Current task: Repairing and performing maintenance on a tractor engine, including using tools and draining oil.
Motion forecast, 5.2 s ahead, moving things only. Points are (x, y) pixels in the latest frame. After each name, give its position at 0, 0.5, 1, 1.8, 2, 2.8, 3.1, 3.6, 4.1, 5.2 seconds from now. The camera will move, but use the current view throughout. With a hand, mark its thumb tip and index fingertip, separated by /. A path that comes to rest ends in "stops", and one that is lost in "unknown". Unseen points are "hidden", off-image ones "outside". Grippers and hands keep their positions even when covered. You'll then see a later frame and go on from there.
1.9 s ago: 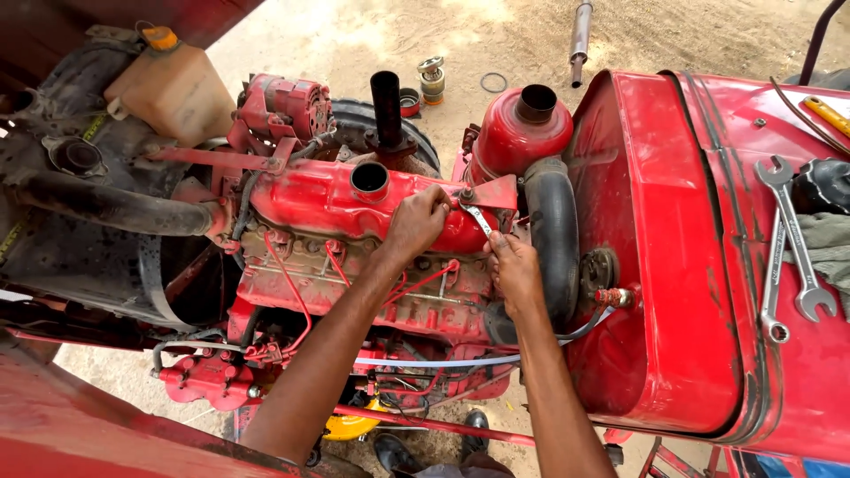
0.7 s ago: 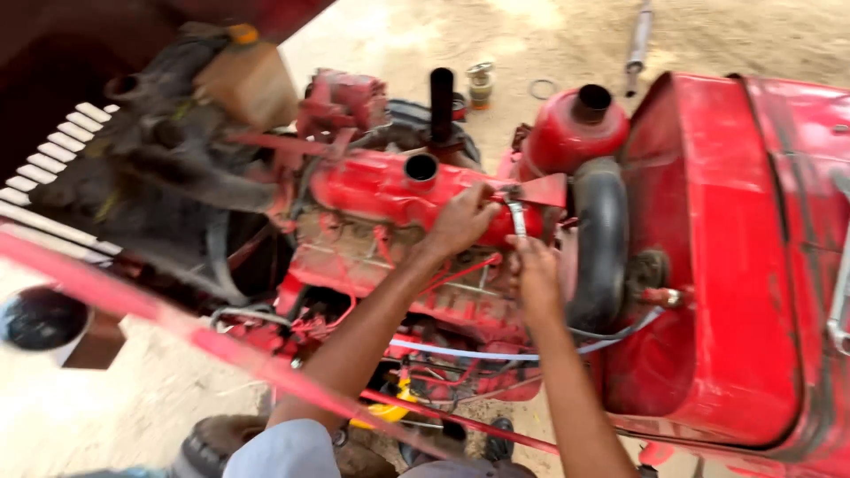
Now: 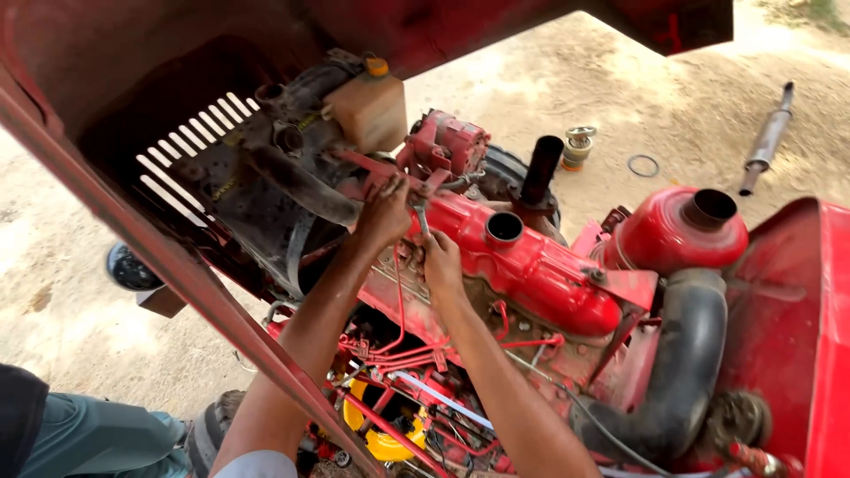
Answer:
small open-ended wrench: (425, 227) (435, 228) (446, 227) (452, 200) (454, 201) (447, 208) (466, 213) outside outside outside
left hand: (401, 205)/(401, 175) (398, 221)/(401, 179) (395, 225)/(401, 180) (397, 228)/(406, 183) (400, 228)/(408, 182) (407, 228)/(409, 181) (420, 208)/(423, 173) (840, 314)/outside outside outside
right hand: (425, 235)/(415, 242) (439, 240)/(430, 246) (450, 229)/(439, 237) (444, 213)/(454, 210) (445, 216)/(453, 208) (445, 218)/(460, 198) (463, 222)/(469, 211) outside outside outside

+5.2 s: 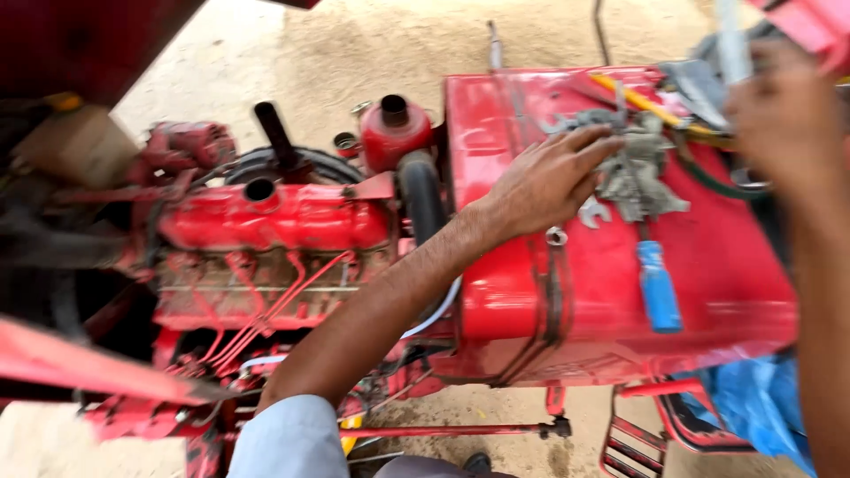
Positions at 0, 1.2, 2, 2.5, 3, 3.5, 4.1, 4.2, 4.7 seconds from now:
long double-ended ring spanner: (733, 53) (258, 235) (282, 252) (291, 248) (308, 250) (294, 249) (295, 255) (301, 255) (275, 253)
left hand: (590, 178)/(611, 140) (328, 181)/(333, 190) (321, 181)/(327, 196) (326, 183)/(334, 197) (337, 184)/(340, 198) (330, 182)/(332, 196) (327, 195)/(334, 208) stops
right hand: (726, 106)/(744, 73) (280, 235)/(277, 241) (301, 243)/(295, 251) (312, 237)/(307, 250) (324, 241)/(315, 245) (302, 253)/(299, 269) (309, 260)/(297, 276) (313, 257)/(301, 273) (285, 250)/(273, 275)

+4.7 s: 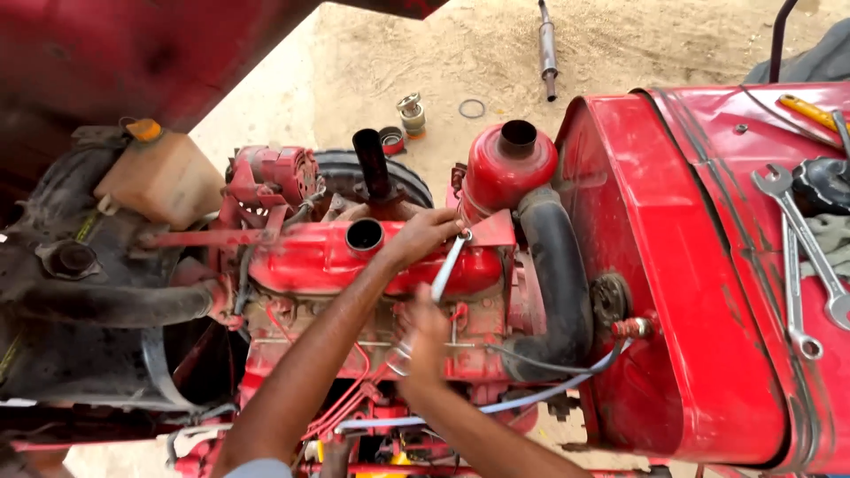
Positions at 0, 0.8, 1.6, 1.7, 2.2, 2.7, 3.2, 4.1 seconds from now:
long double-ended ring spanner: (436, 295) (468, 289) (456, 298) (455, 295) (458, 296) (430, 280) (261, 263) (233, 305)
left hand: (461, 217)/(462, 226) (456, 207)/(454, 225) (459, 209)/(458, 228) (457, 202)/(455, 229) (462, 205)/(466, 234) (419, 206)/(423, 212) (204, 225)/(204, 226) (214, 234)/(218, 246)
right hand: (426, 283)/(415, 311) (468, 282)/(467, 317) (445, 285)/(450, 324) (446, 285)/(450, 323) (445, 290)/(443, 325) (422, 275)/(407, 279) (249, 256)/(248, 275) (231, 318)/(231, 326)

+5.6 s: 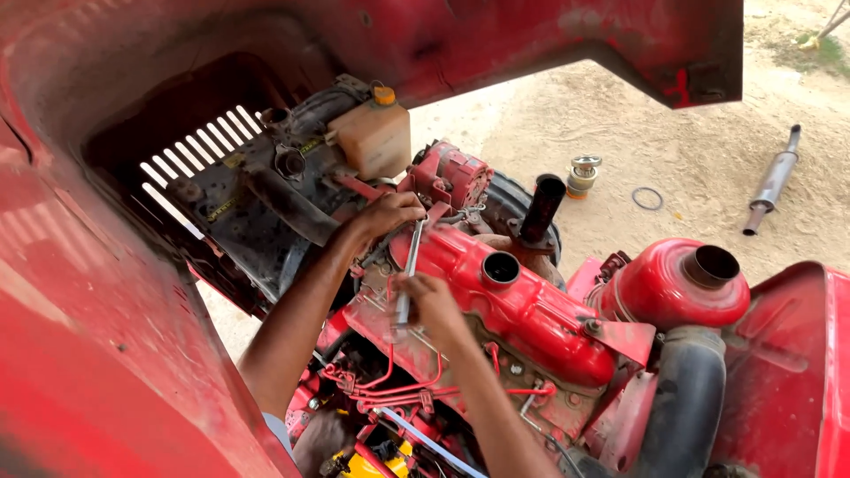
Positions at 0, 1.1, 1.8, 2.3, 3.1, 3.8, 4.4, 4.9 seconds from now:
long double-ended ring spanner: (409, 272) (437, 278) (427, 271) (461, 271) (462, 263) (516, 284) (639, 409) (655, 412)
left hand: (422, 214)/(423, 220) (421, 216)/(419, 220) (424, 216)/(435, 206) (424, 216)/(429, 213) (432, 199)/(436, 187) (512, 207)/(516, 196) (663, 321)/(651, 321) (678, 332)/(654, 334)
right hand: (404, 277)/(392, 288) (435, 277)/(424, 292) (425, 264)/(411, 278) (462, 265)/(453, 282) (465, 262)/(461, 278) (516, 278)/(508, 277) (648, 403)/(636, 392) (658, 394)/(646, 395)

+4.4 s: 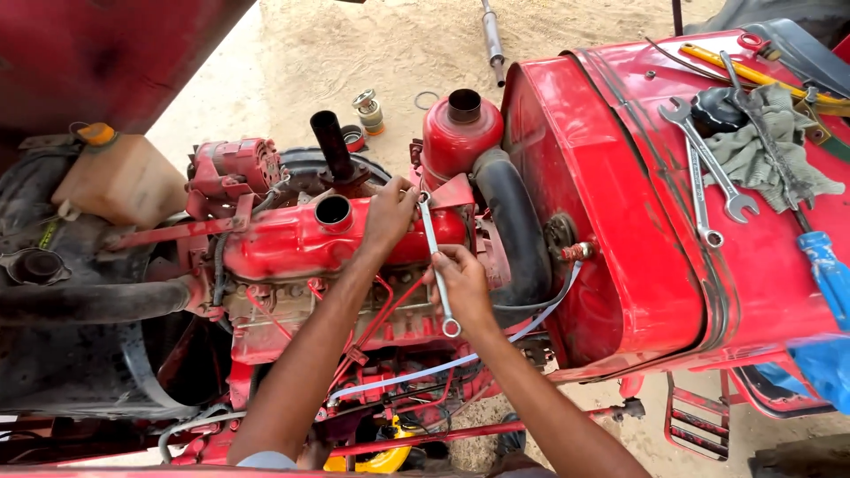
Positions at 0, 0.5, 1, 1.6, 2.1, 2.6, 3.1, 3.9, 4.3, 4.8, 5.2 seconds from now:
long double-ended ring spanner: (437, 262) (458, 252) (459, 251) (453, 261) (322, 265) (247, 318) (253, 317) (232, 311) (414, 247) outside outside
left hand: (417, 188)/(414, 194) (451, 184)/(442, 198) (464, 234)/(451, 220) (465, 236)/(454, 228) (327, 197)/(310, 204) (247, 254)/(235, 263) (250, 263)/(234, 264) (224, 250)/(213, 250) (381, 177)/(409, 161) (813, 173)/(811, 142) (797, 156)/(789, 126)
right hand: (436, 253)/(430, 252) (448, 240)/(444, 246) (449, 250)/(444, 263) (440, 259)/(433, 261) (327, 276)/(315, 286) (222, 334)/(206, 339) (238, 326)/(228, 337) (215, 320)/(206, 327) (424, 288)/(417, 264) outside outside

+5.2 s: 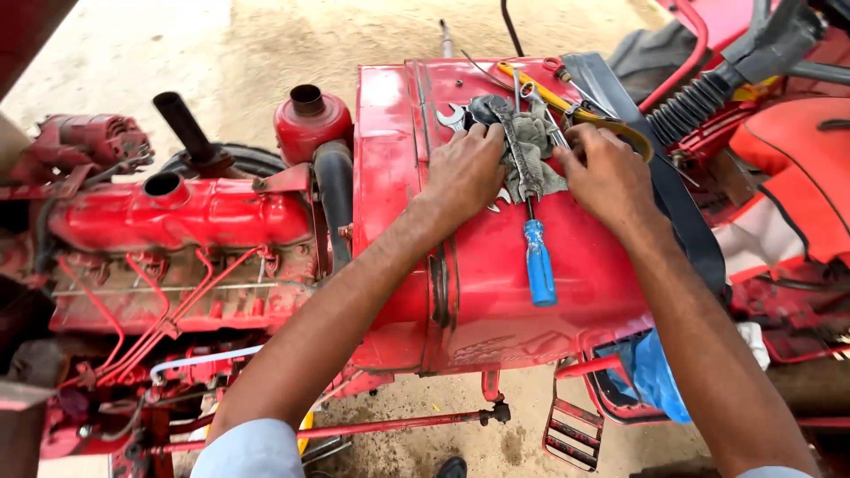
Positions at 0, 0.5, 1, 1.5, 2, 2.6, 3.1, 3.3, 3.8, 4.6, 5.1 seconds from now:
small open-ended wrench: (517, 90) (517, 90) (614, 105) (611, 50) (534, 99) (573, 108) (489, 125) (496, 129) (538, 115) (580, 147) (647, 121)
long double-ended ring spanner: (560, 141) (563, 153) (570, 167) (570, 167) (581, 157) (594, 146) (509, 136) (514, 144) (540, 151) (548, 154) (669, 154)
large double open-ended wrench: (475, 157) (475, 157) (475, 157) (475, 157) (475, 157) (494, 154) (509, 151) (511, 161) (519, 156) (536, 163) (530, 155)
combination wrench with ring and open ends: (458, 180) (458, 180) (458, 180) (458, 180) (458, 180) (458, 180) (458, 180) (458, 180) (463, 147) (437, 154) (437, 154)
grey-green cloth rag: (529, 154) (534, 145) (562, 154) (516, 103) (433, 129) (498, 184) (449, 223) (443, 221) (439, 191) (500, 211) (489, 177)
left hand: (498, 165)/(493, 139) (508, 141)/(510, 126) (466, 150)/(483, 132) (476, 94)/(486, 93) (423, 116)/(417, 95) (486, 171)/(500, 156) (489, 190)/(456, 164) (473, 185)/(456, 150) (470, 131)/(464, 123) (539, 125)/(544, 146) (536, 121)/(514, 134)
right hand: (555, 156)/(569, 135) (554, 151)/(559, 134) (621, 131)/(627, 94) (595, 80)/(589, 67) (532, 123)/(541, 120) (583, 144)/(595, 146) (500, 150)/(517, 138) (503, 159)/(520, 151) (520, 153)/(525, 163) (571, 151)/(558, 167) (640, 148)/(632, 154)

